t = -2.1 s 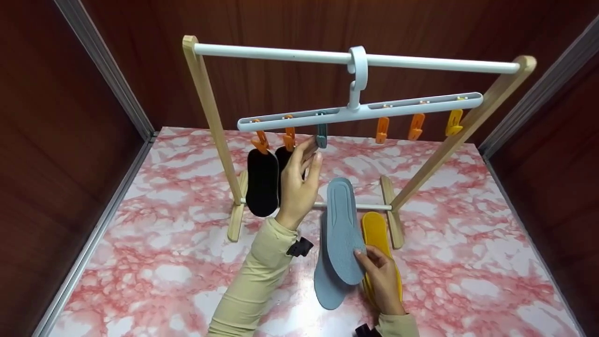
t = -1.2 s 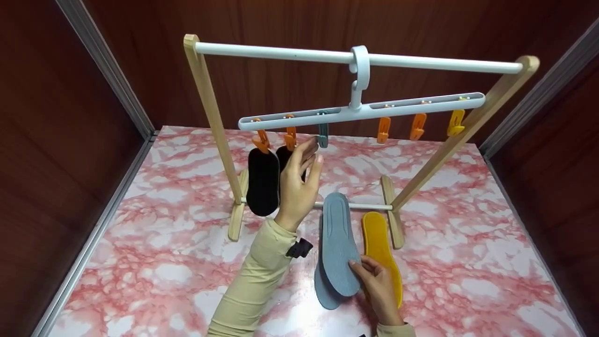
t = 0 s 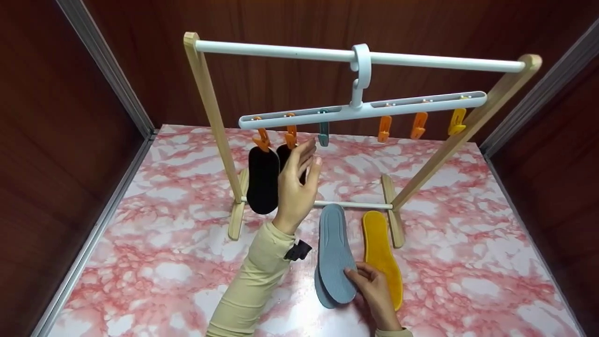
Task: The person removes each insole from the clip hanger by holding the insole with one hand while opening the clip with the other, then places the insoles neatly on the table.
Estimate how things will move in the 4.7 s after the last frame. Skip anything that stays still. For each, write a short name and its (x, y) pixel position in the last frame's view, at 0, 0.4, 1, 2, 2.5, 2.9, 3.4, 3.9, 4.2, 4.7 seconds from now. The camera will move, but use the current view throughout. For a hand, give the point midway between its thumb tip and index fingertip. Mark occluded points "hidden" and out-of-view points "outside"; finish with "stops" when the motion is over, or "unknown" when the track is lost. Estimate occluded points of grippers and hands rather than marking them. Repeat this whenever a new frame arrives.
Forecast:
right hand: (350, 264) (348, 267) (354, 261) (355, 261) (355, 258) (350, 249) (346, 239) (341, 233) (338, 228) (333, 222)

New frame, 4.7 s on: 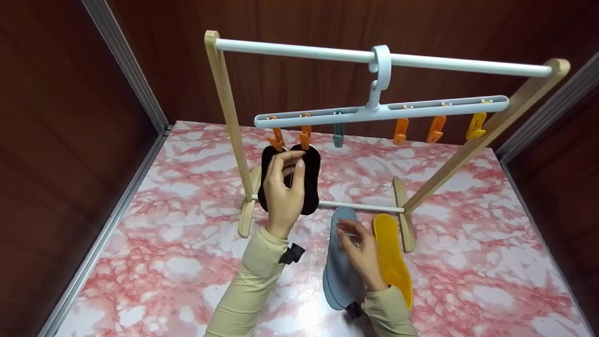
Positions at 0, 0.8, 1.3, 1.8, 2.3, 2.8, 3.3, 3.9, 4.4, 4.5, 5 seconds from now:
left hand: (308, 155) (305, 156) (303, 156) (303, 156) (301, 156) (303, 156) (303, 155) (303, 150) (309, 142) (311, 140) (314, 133)
right hand: (343, 224) (333, 213) (328, 208) (324, 200) (319, 197) (316, 196) (315, 197) (324, 195) (333, 198) (334, 200) (333, 204)

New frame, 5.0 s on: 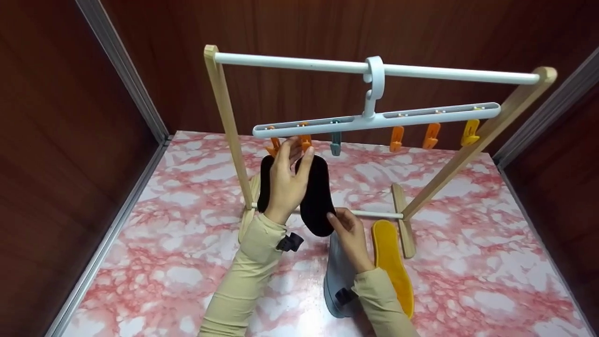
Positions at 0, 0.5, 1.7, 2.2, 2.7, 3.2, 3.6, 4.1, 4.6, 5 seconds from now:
black insole: (316, 196) (316, 197) (316, 201) (317, 204) (315, 208) (315, 213) (315, 214) (313, 220) (311, 228) (307, 235)
left hand: (311, 141) (312, 138) (312, 138) (311, 137) (311, 138) (309, 138) (310, 138) (310, 139) (304, 143) (299, 150)
right hand: (332, 211) (333, 213) (334, 217) (335, 220) (333, 225) (333, 229) (334, 232) (333, 239) (330, 244) (324, 249)

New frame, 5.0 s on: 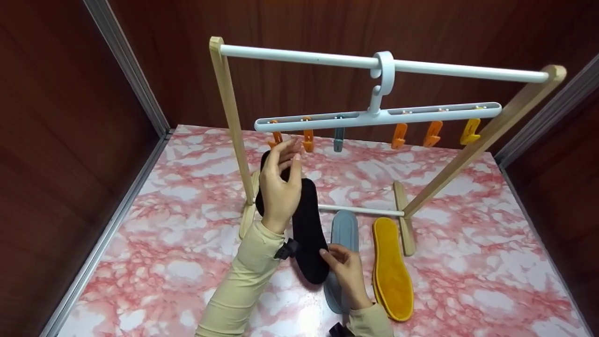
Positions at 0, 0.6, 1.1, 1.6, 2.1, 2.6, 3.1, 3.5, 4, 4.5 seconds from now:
black insole: (308, 231) (304, 241) (303, 247) (301, 251) (299, 255) (295, 257) stops
left hand: (302, 145) (295, 150) (292, 151) (290, 152) (287, 153) (283, 154) (279, 154) stops
right hand: (325, 246) (323, 253) (320, 256) (318, 260) (316, 259) (313, 261) (313, 265) (315, 263) (315, 254) (310, 238)

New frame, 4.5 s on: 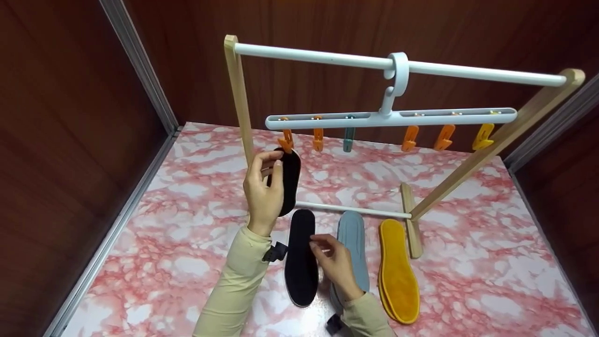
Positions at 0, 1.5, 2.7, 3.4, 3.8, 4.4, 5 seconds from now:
left hand: (285, 155) (278, 157) (274, 161) (273, 158) (280, 149) (290, 134) (295, 133)
right hand: (317, 238) (303, 203) (294, 193) (294, 191) (299, 189) (306, 190) (305, 191)

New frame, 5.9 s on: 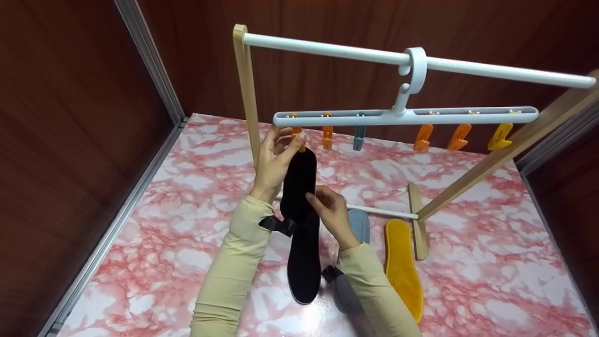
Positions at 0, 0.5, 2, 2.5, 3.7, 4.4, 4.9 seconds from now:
black insole: (299, 185) (300, 188) (309, 203) (309, 211) (310, 232) (308, 244) (305, 249)
right hand: (310, 191) (311, 194) (321, 210) (321, 217) (326, 231) (324, 241) (320, 245)

